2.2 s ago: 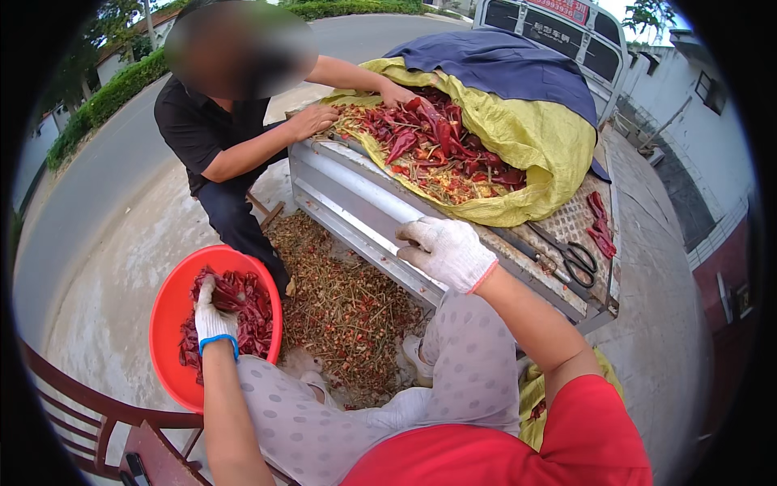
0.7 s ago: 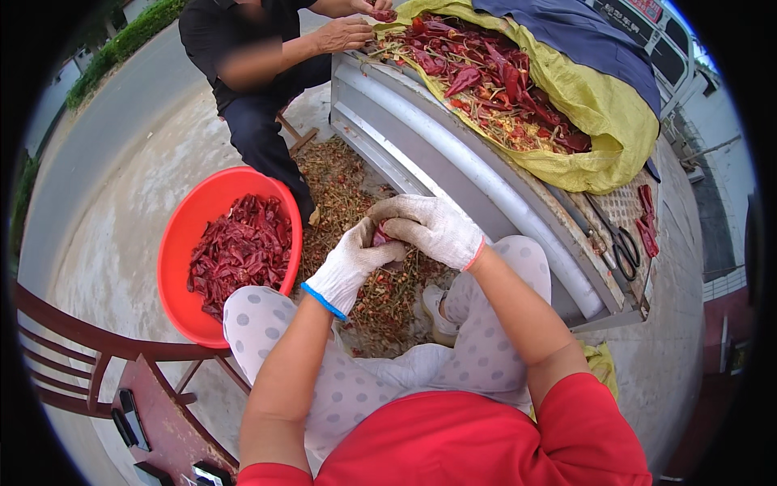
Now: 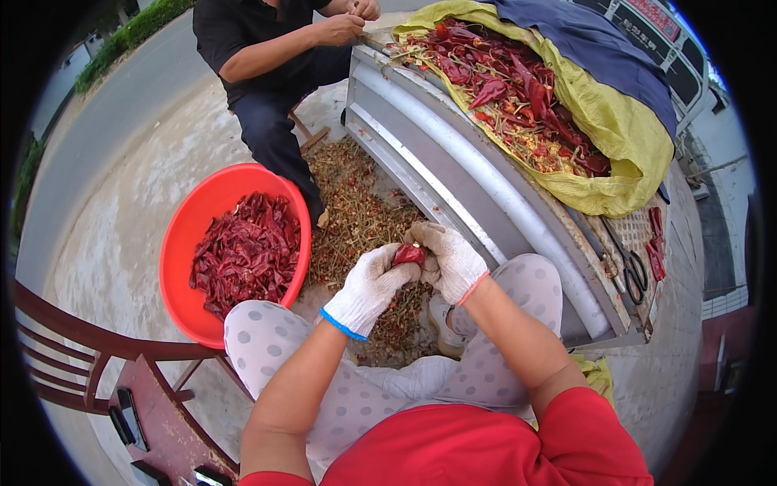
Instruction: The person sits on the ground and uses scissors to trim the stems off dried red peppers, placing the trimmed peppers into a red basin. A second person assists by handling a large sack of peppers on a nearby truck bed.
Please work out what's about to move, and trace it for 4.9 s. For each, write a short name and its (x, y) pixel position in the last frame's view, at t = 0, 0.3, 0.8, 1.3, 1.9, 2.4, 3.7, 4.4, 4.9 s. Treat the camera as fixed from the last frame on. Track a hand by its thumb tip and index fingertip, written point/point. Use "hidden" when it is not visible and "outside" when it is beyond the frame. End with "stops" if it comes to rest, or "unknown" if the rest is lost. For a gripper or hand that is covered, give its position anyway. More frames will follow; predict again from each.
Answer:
dark red dried pepper: (408, 255) (402, 253) (334, 229) (330, 239) (329, 232) (361, 229) (402, 231) (421, 245) (424, 243)
small red dried pepper: hidden hidden hidden (397, 252) (380, 210) (379, 226) (426, 251) (437, 246) (445, 242)
left hand: (415, 273)/(420, 260) (406, 272)/(410, 262) (355, 242)/(349, 220) (349, 243)/(351, 229) (355, 227)/(341, 219) (392, 236)/(374, 215) (419, 243)/(421, 236) (447, 262)/(445, 235) (448, 257)/(441, 240)
right hand: (414, 227)/(410, 239) (408, 225)/(406, 236) (413, 281)/(417, 275) (389, 261)/(412, 253) (380, 221)/(379, 223) (377, 254)/(383, 232) (437, 232)/(429, 231) (444, 244)/(446, 236) (459, 228)/(451, 229)

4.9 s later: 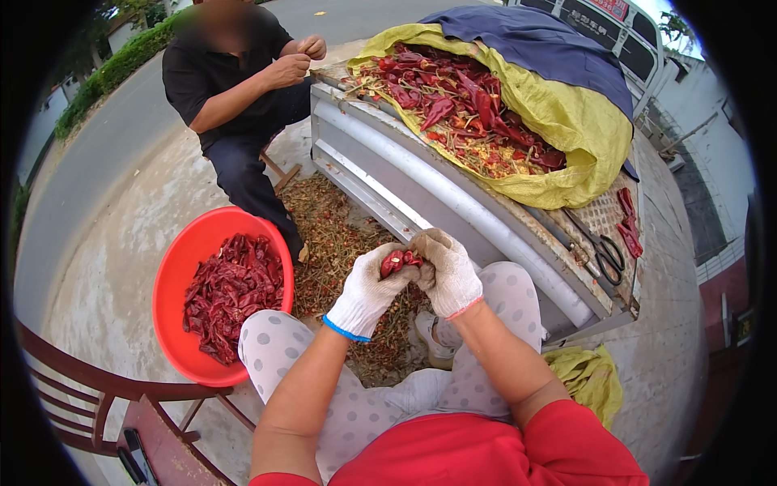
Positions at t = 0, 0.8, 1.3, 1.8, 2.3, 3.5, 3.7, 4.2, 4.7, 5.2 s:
black-handled scissors: (600, 245) (600, 245) (600, 245) (600, 245) (600, 245) (476, 341) (471, 345) (459, 334) (433, 322) (415, 314)
dark red dried pepper: (392, 262) (396, 278) (395, 285) (408, 293) (385, 275) (383, 270) (378, 271) (372, 267) (358, 263) (349, 258)
small red dried pepper: (412, 259) hidden hidden (417, 284) (405, 268) (402, 279) (399, 282) (394, 272) (375, 259) (363, 251)
left hand: (416, 272)/(408, 258) (406, 280)/(405, 257) (414, 298)/(405, 266) (422, 295)/(415, 276) (411, 282)/(413, 263) (399, 294)/(410, 273) (386, 301)/(401, 276) (390, 286)/(397, 264) (372, 269)/(374, 250) (364, 258)/(360, 240)
right hand: (421, 243)/(414, 246) (411, 259)/(421, 271) (413, 280)/(423, 275) (441, 231)/(434, 254) (442, 262)/(446, 262) (498, 352)/(474, 371) (510, 338)/(477, 379) (499, 316)/(465, 362) (472, 296)/(431, 345) (448, 303)/(409, 351)

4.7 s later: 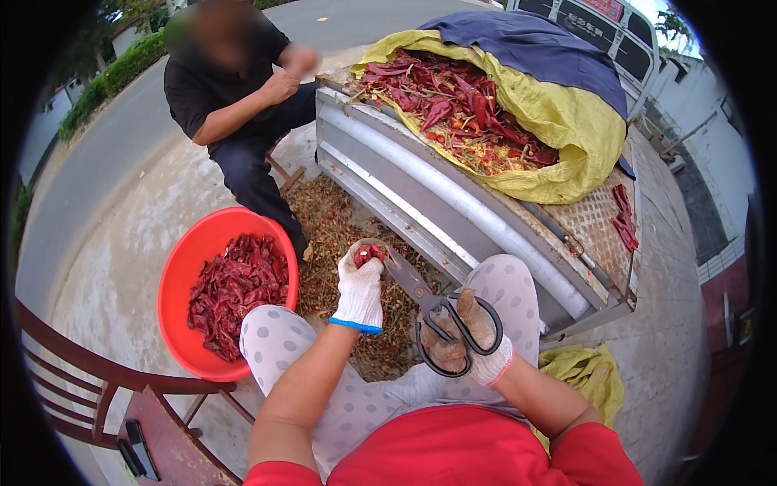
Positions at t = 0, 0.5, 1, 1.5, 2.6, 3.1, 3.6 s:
black-handled scissors: (433, 306) (416, 299) (416, 304) (433, 292) (460, 283) (450, 284) (478, 290)
dark red dried pepper: (363, 255) (354, 251) (354, 257) (356, 254) (385, 270) (387, 274) (398, 276)
small red dried pepper: (379, 252) (367, 244) (366, 252) (375, 251) (404, 276) (403, 278) (413, 284)
left hand: (376, 261)/(378, 243) (369, 251)/(364, 234) (372, 259)/(368, 243) (376, 266)/(367, 241) (396, 292)/(401, 268) (403, 301)/(427, 278) (397, 304)/(407, 298)
right hand: (471, 284)/(432, 331) (448, 290)/(410, 337) (436, 309)/(413, 339) (426, 309)/(430, 313) (450, 297)/(466, 285) (464, 305)/(469, 270) (476, 302)/(488, 294)

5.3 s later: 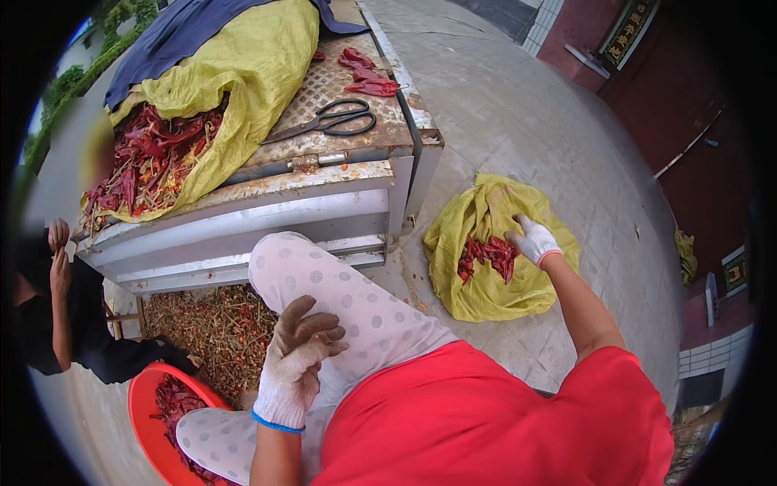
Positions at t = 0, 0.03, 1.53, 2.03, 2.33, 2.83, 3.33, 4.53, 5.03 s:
long red dried pepper: hidden hidden (173, 234) (194, 338) (198, 344) (202, 339) (211, 331) (223, 354) (224, 355)
left hand: (321, 352)/(308, 303) (317, 351)/(305, 302) (189, 334)/(206, 311) (192, 338)/(195, 321) (193, 339)/(201, 317) (215, 336)/(217, 326) (214, 331)/(213, 323) (207, 337)/(211, 331) (213, 341)/(215, 332)
right hand: (509, 223)/(514, 218) (508, 221)/(513, 217) (185, 238)/(166, 229) (226, 357)/(209, 355) (188, 330)/(186, 322) (189, 329)/(198, 332) (198, 296)/(200, 289) (221, 75)/(233, 64) (253, 70)/(268, 50)

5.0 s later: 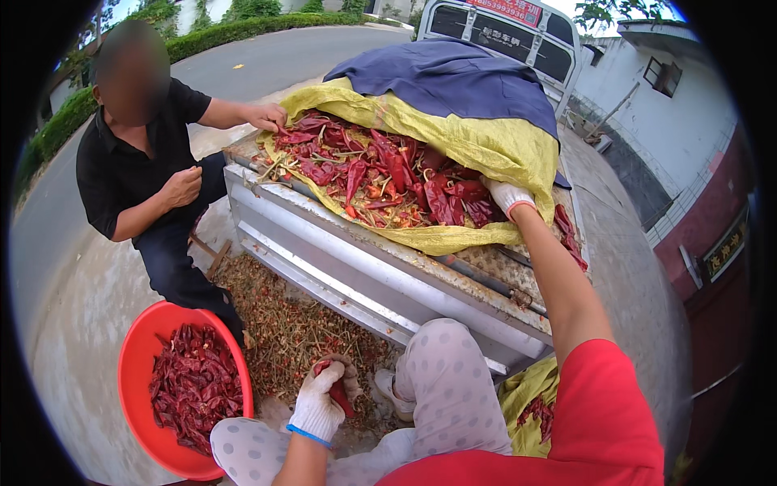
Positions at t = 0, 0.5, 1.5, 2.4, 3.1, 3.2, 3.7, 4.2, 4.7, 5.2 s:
long red dried pepper: (335, 385) (331, 395) (344, 414) (340, 398) (337, 385) (333, 385) (328, 368) (342, 372) (342, 383) (334, 381)
long red dried pepper: hidden hidden hidden hidden hidden (444, 187) (376, 352) (354, 359) (358, 375) (355, 377)
large yellow woven sack of peppers: (419, 164) (417, 164) (411, 178) (410, 167) (417, 168) stops
left hand: (335, 369)/(338, 361) (335, 382)/(337, 377) (341, 400)/(344, 396) (339, 381)/(343, 376) (337, 364)/(341, 359) (332, 363)/(336, 358) (348, 370)/(337, 341) (359, 376)/(346, 345) (354, 383)/(354, 351) (357, 389)/(355, 371)
right hand: (488, 171)/(502, 159) (511, 159)/(520, 154) (491, 155)/(496, 149) (466, 149)/(467, 139) (451, 218)/(452, 207) (456, 202)/(454, 194) (369, 346)/(376, 352) (363, 357)/(360, 360) (375, 373)/(374, 365) (364, 376)/(358, 369)

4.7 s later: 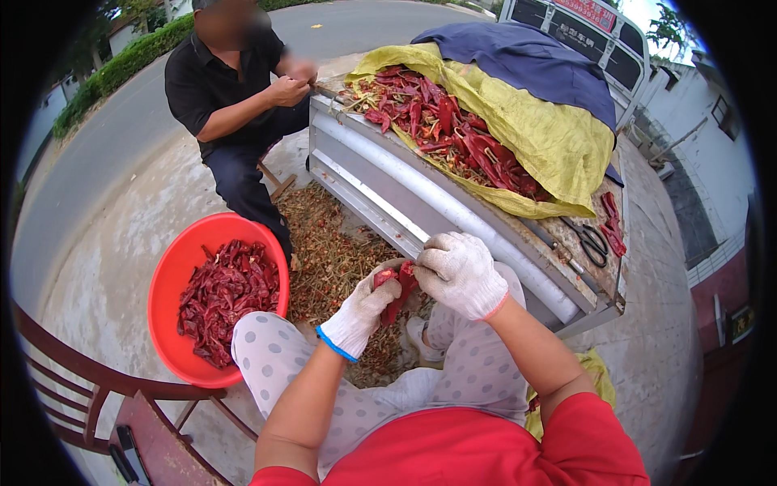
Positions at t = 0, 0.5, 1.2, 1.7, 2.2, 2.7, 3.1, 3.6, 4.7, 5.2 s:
long red dried pepper: (386, 289) (378, 287) (381, 288) (368, 276) (359, 271) (355, 272) (362, 275) (352, 273) (375, 288) (357, 276)
long red dried pepper: (404, 282) (401, 283) (406, 280) (386, 270) (376, 265) (369, 263) (378, 267) (368, 267) (388, 285) (369, 271)
broad red dried pepper: hidden hidden hidden (492, 149) (453, 195) (386, 268) (393, 277) (384, 282) (402, 286) (381, 294)
left hand: (398, 288)/(404, 264) (399, 299)/(400, 283) (400, 296)/(401, 280) (388, 285)/(387, 266) (379, 275)/(386, 261) (388, 277)/(380, 257) (391, 286)/(384, 254) (378, 281)/(375, 256) (410, 299)/(405, 282) (385, 285)/(383, 276)
right hand: (421, 280)/(423, 272) (412, 277)/(406, 273) (422, 240)/(418, 246) (495, 170)/(502, 164) (460, 203)/(452, 197) (408, 264)/(407, 263) (404, 272)/(397, 265) (419, 260)/(406, 242) (413, 253)/(408, 259) (463, 165)/(472, 148)

